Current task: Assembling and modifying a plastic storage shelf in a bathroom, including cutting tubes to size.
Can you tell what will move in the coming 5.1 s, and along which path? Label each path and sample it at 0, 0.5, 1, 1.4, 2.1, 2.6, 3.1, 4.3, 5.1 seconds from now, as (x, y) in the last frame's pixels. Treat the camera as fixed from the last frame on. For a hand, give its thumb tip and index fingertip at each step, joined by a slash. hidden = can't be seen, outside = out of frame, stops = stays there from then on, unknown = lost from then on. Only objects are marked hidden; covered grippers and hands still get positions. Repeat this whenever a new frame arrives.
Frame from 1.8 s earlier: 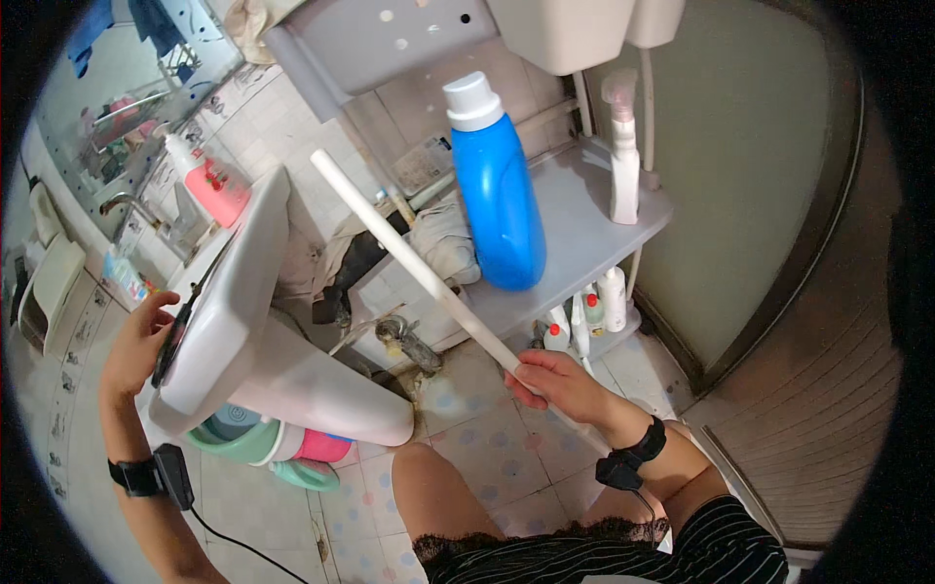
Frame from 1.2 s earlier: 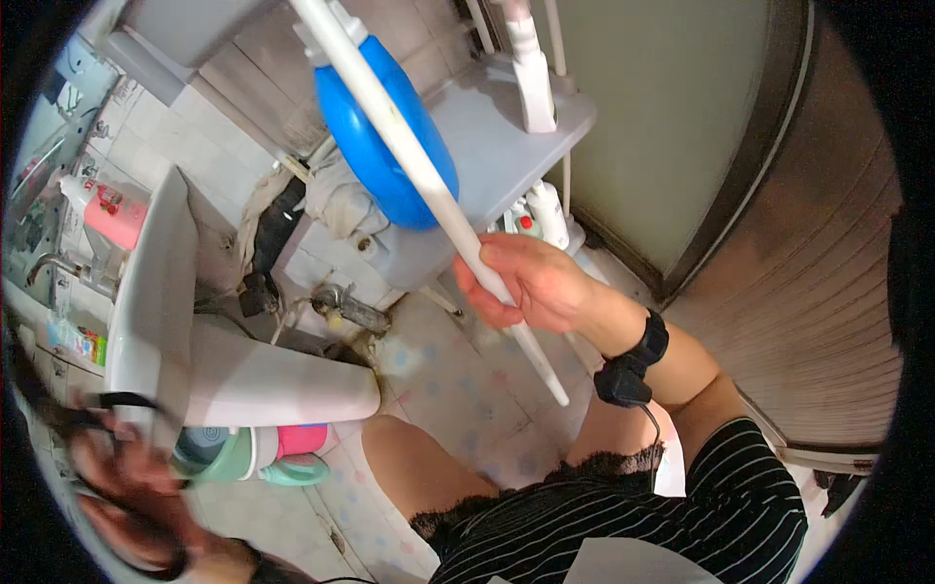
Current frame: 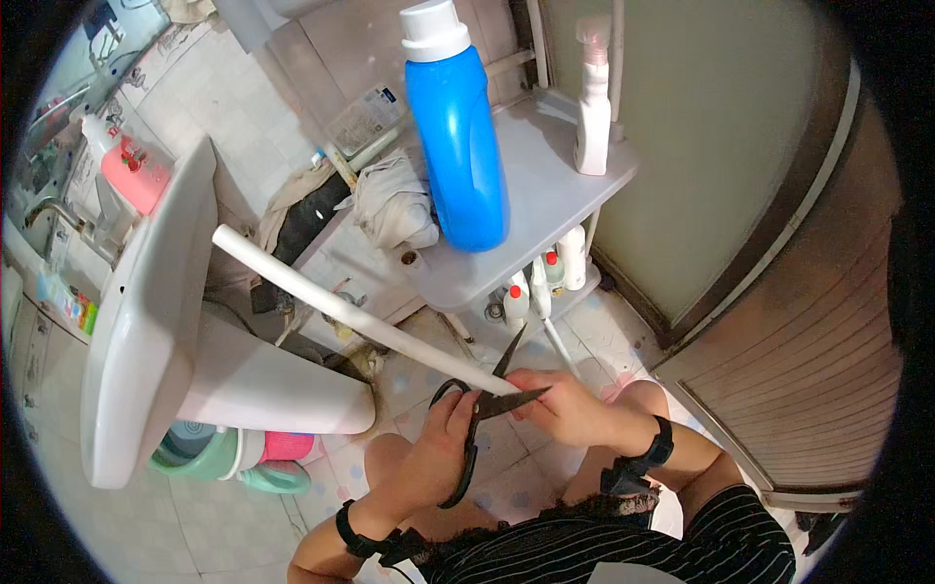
black scissors: (479, 409) (483, 421) (488, 424) (489, 428) (476, 442) (483, 427) (489, 431) (499, 434) (494, 450)
white plastic tube: (424, 352) (419, 360) (430, 368) (433, 375) (455, 373) (431, 371) (445, 379) (456, 389) (459, 391)
left hand: (459, 440)/(470, 391) (467, 443)/(473, 412) (487, 447)/(482, 413) (482, 446)/(483, 419) (459, 462)/(464, 436) (479, 445)/(474, 411) (482, 453)/(477, 430) (494, 453)/(489, 436) (487, 472)/(488, 453)
right hand: (520, 413)/(501, 385) (524, 414)/(512, 395) (520, 420)/(516, 408) (519, 422)/(515, 416) (524, 426)/(524, 428) (514, 431)/(505, 423) (512, 431)/(507, 428) (521, 420)/(525, 408) (521, 429)/(551, 435)

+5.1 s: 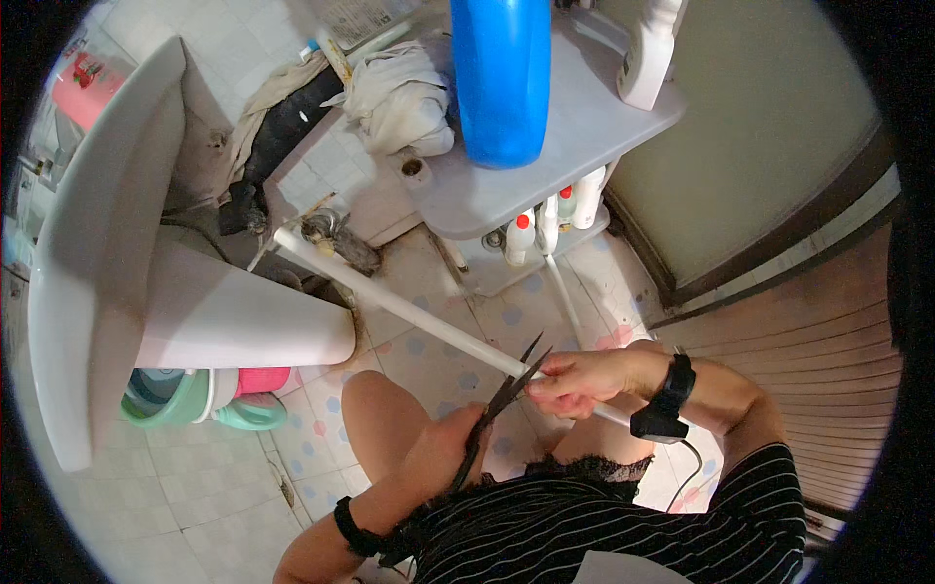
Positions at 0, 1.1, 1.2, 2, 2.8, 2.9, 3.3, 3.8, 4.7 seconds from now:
black scissors: (492, 409) (481, 407) (485, 401) (585, 391) hidden hidden hidden hidden hidden
white plastic tube: (460, 340) (470, 345) (474, 344) (478, 385) (619, 530) (612, 557) outside hidden hidden
left hand: (484, 434)/(485, 412) (484, 426)/(485, 411) (485, 425)/(486, 411) (574, 445)/(566, 429) outside unknown
right hand: (530, 393)/(562, 403) (529, 394)/(562, 400) (531, 392)/(563, 400) (563, 457)/(571, 439) unknown

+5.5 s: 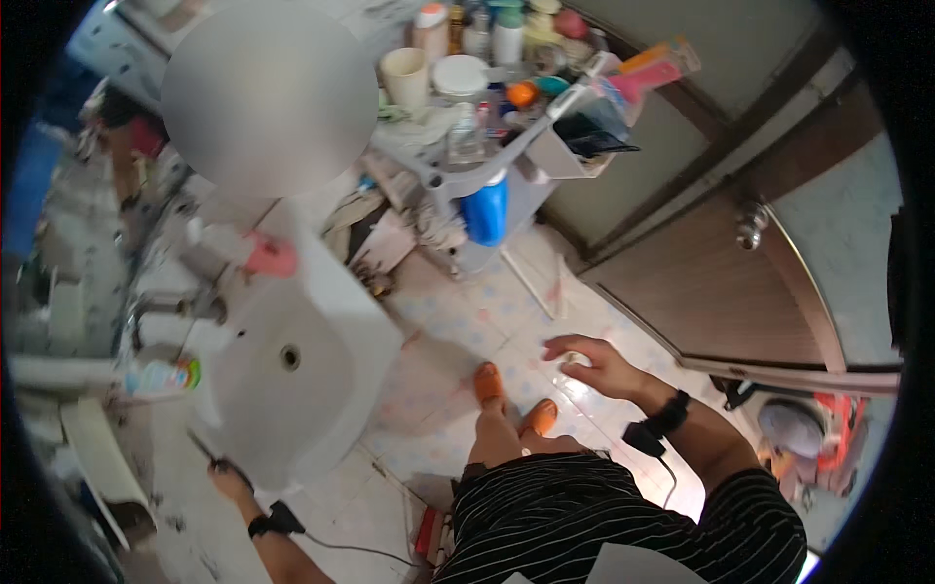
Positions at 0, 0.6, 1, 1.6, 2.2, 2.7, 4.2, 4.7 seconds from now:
black scissors: (219, 464) (240, 465) stops
white plastic tube: (574, 359) (518, 329) (543, 342) (580, 341) (554, 309) (539, 296) (524, 322) (517, 316)
white plastic tube offcut: (560, 285) (560, 285) (560, 285) (560, 285) (560, 285) (560, 285) (557, 307) (526, 308)
left hand: (221, 459)/(213, 457) (245, 464)/(243, 468) (226, 424)/(224, 424) (552, 364)/(572, 330) (538, 293)/(538, 294) (528, 281)/(527, 284) (516, 293)/(511, 294) (505, 291)/(502, 291)
right hand: (562, 370)/(552, 356) (557, 284)/(542, 278) (627, 265)/(606, 273) (636, 312)/(619, 313) (595, 363)/(577, 370) (587, 324)/(583, 330) (561, 344)/(559, 341) (548, 313)/(551, 305)

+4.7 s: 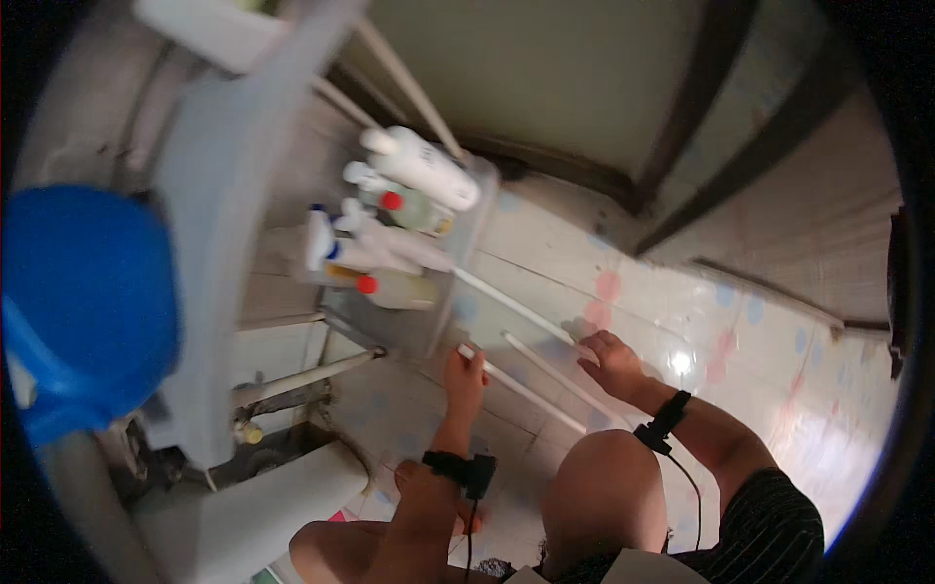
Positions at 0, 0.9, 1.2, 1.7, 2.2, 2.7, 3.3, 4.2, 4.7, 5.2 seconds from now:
white plastic tube: (523, 390) (243, 466) (113, 455) (67, 381) hidden hidden (61, 387) (50, 293) (46, 370) (31, 358)
stained white plastic tube: hidden hidden hidden hidden (25, 347) (22, 339) hidden (35, 301) hidden hidden
left hand: (481, 353)/(477, 353) (193, 427)/(204, 428) (61, 410)/(75, 410) unknown
right hand: (584, 362)/(584, 343) (502, 306)/(508, 304) unknown

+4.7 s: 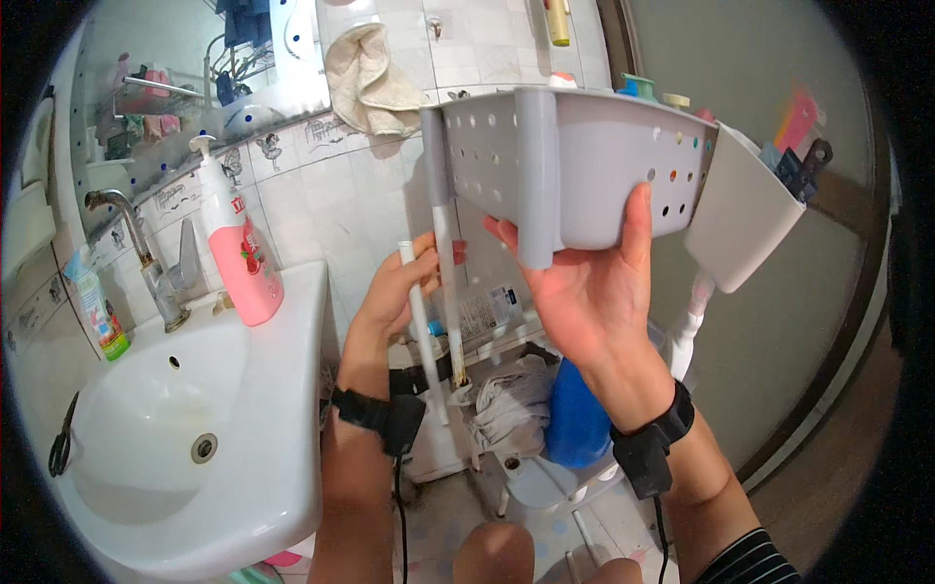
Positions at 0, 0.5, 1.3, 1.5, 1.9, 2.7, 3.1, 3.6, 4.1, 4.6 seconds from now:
white plastic tube: (424, 336) (438, 322) (429, 310) (438, 324) (430, 324) (428, 334) (433, 327) (432, 331) (439, 346) (425, 343)
stained white plastic tube: (450, 295) (439, 290) (433, 289) (437, 292) (436, 304) (439, 317) (435, 305) (438, 308) stops
gray perforated shelf basket: (570, 168) (563, 167) (566, 155) (563, 161) (564, 165) (562, 149) (564, 153) stops
left hand: (431, 249)/(444, 237) (439, 225)/(447, 258) (443, 220)/(443, 253) (453, 224)/(453, 255) (437, 237)/(438, 262) (430, 236)/(434, 264) (447, 236)/(443, 262) (447, 242)/(443, 262) (453, 250)/(450, 275) (434, 257)/(431, 278)
right hand: (653, 186)/(565, 163) (646, 183)/(553, 161) (647, 167)/(559, 146) (644, 173)/(555, 153) (646, 179)/(551, 158) (646, 167)/(556, 152) (648, 174)/(555, 156) stops

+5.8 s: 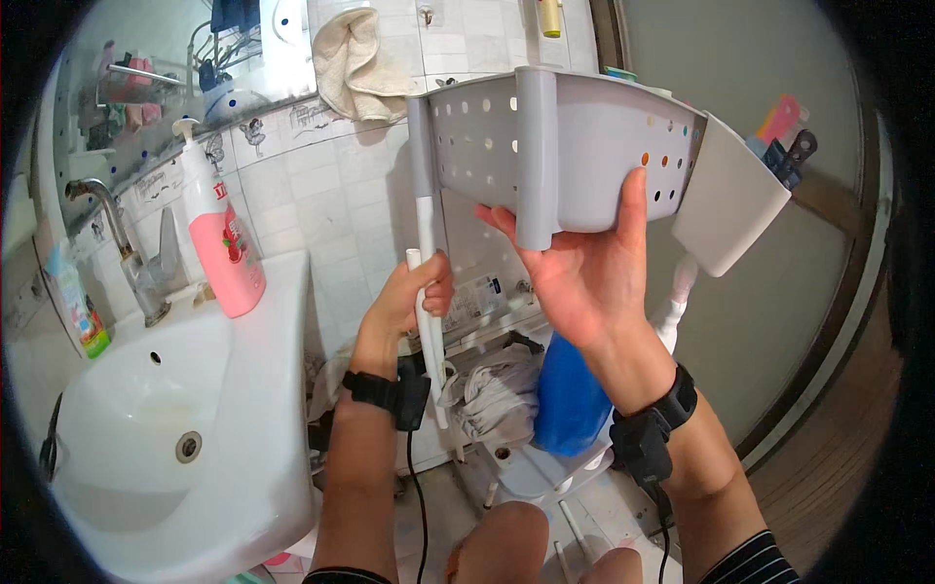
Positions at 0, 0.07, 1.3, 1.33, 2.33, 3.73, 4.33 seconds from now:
white plastic tube: (427, 340) (422, 341) (427, 350) (429, 349) (520, 453) (478, 429) (349, 385)
stained white plastic tube: (432, 298) (431, 299) (427, 296) (427, 294) (538, 392) (540, 417) (553, 436)
gray perforated shelf basket: (555, 153) (557, 153) (564, 164) (564, 163) (572, 166) (570, 167) (579, 169)
left hand: (439, 255)/(433, 276) (434, 257)/(430, 278) (440, 270)/(438, 290) (442, 272)/(440, 293) (563, 403)/(536, 420) (423, 227)/(419, 264) unknown
right hand: (651, 171)/(556, 152) (651, 171)/(556, 151) (647, 174)/(558, 153) (645, 175)/(558, 155) (644, 182)/(517, 175) (615, 173)/(521, 188) (619, 176)/(514, 194)

